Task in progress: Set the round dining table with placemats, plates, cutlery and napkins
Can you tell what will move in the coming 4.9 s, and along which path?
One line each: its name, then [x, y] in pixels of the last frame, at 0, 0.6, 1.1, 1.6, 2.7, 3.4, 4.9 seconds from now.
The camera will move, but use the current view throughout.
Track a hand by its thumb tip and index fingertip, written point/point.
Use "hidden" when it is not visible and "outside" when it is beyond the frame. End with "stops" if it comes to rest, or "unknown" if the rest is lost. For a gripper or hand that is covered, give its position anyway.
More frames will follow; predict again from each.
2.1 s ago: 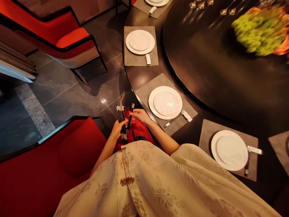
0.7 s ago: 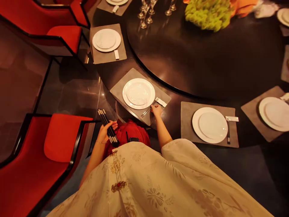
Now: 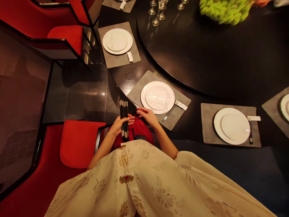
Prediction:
bundle of black chopsticks: [124, 121] [96, 92] [72, 52] [75, 29] outside outside outside
pair of black chopsticks: hidden [113, 63] [122, 55] [123, 58] [126, 59] stops
left hand: [130, 118]/[130, 115] [98, 87]/[98, 88] [74, 49]/[74, 49] [79, 28]/[79, 27] outside/[80, 1] outside outside
right hand: [139, 111]/[138, 110] [111, 55]/[113, 59] [124, 47]/[124, 50] [121, 53]/[123, 57] outside outside outside

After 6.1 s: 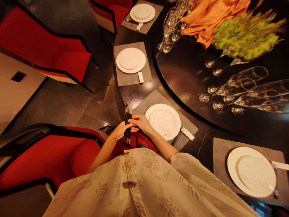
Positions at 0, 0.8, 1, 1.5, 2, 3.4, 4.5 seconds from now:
bundle of black chopsticks: [128, 126] [78, 65] [75, 56] [91, 45] hidden [189, 74] [189, 74]
pair of black chopsticks: hidden [133, 79] [132, 78] [133, 78] [140, 78] stops
left hand: [134, 124]/[136, 121] [82, 62]/[84, 60] [79, 55]/[81, 53] [96, 44]/[98, 43] [131, 28]/[132, 32] outside outside
right hand: [129, 120]/[129, 122] [134, 72]/[134, 74] [133, 72]/[134, 75] [135, 68]/[136, 71] unknown

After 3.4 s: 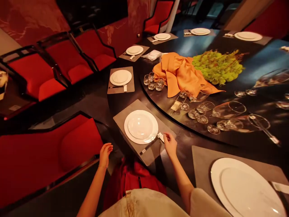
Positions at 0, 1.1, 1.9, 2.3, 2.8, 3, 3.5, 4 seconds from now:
clear plastic bag of white packets: [153, 55] [153, 55] [141, 27] [122, 45] [106, 59] [106, 61] [102, 60] [102, 62]
left hand: [112, 146]/[112, 145] [108, 76]/[107, 78] [125, 51]/[128, 56] unknown
right hand: [167, 136]/[165, 134] [153, 57]/[152, 59] [150, 23]/[149, 24] [131, 35]/[130, 36] [104, 50]/[106, 55] [104, 58]/[106, 63] [101, 56]/[105, 55] [108, 53]/[109, 56]

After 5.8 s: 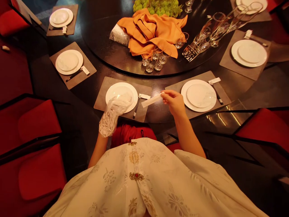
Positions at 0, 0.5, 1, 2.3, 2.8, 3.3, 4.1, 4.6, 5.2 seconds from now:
clear plastic bag of white packets: hidden [112, 130] [107, 130] hidden hidden [6, 54] [16, 39] [15, 13] outside
slim white paper packet: [151, 101] [138, 113] [137, 113] hidden [127, 101] [127, 101] hidden hidden hidden
slim white paper packet: hidden hidden hidden [78, 81] [79, 79] [82, 76] stops
slim white paper packet: hidden hidden hidden hidden hidden hidden [44, 43] [68, 37] [65, 30]
right hand: [161, 94]/[159, 92] [141, 108]/[141, 109] [135, 104]/[133, 103] [74, 82]/[74, 82] [74, 79]/[74, 80] [6, 46]/[15, 50] [11, 18]/[19, 25] [48, 20]/[47, 23] [42, 5]/[43, 9]

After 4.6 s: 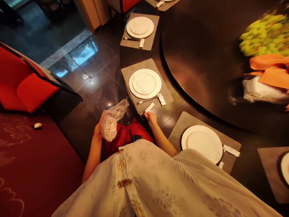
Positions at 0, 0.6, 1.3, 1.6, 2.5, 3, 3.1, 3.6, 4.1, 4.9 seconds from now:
clear plastic bag of white packets: [112, 122] [105, 87] [91, 66] [93, 50] [102, 19] [101, 8] [101, 8] outside outside outside
slim white paper packet: [149, 108] [147, 102] [150, 101] [150, 101] [150, 101] [150, 101] [150, 101] [150, 101] [150, 101] hidden
slim white paper packet: hidden hidden hidden hidden [116, 10] [132, 40] [132, 43] [135, 43] stops
left hand: [104, 119]/[106, 113] [101, 78]/[105, 76] [88, 57]/[94, 55] [89, 40]/[95, 39] [101, 10]/[106, 13] outside/[105, 3] outside/[106, 4] outside outside outside
right hand: [146, 109]/[148, 113] [136, 93]/[135, 95] [101, 58]/[104, 61] [100, 51]/[101, 53] outside [126, 37]/[126, 37] [126, 39]/[126, 39] outside outside outside

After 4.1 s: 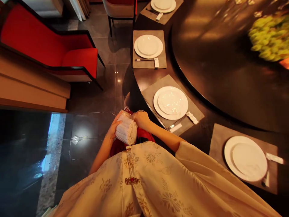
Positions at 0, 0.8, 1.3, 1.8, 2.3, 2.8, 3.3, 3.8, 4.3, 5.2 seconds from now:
clear plastic bag of white packets: [126, 128] [113, 64] [112, 36] [113, 30] [115, 28] [116, 27] [117, 10] outside outside outside
slim white paper packet: hidden [147, 56] [150, 71] [151, 74] [146, 71] [144, 64] [149, 62] stops
slim white paper packet: hidden hidden hidden hidden hidden hidden hidden hidden outside [157, 1]
left hand: [122, 121]/[122, 112] [107, 57]/[109, 57] [107, 30]/[111, 32] [111, 22]/[115, 25] [113, 20]/[117, 24] [115, 17]/[119, 22] [118, 4]/[122, 6] outside outside outside
right hand: [134, 118]/[134, 118] [151, 47]/[151, 51] [147, 65]/[147, 68] [146, 65]/[145, 66] [143, 61]/[142, 62] [142, 44]/[142, 48] [123, 6]/[122, 9] unknown

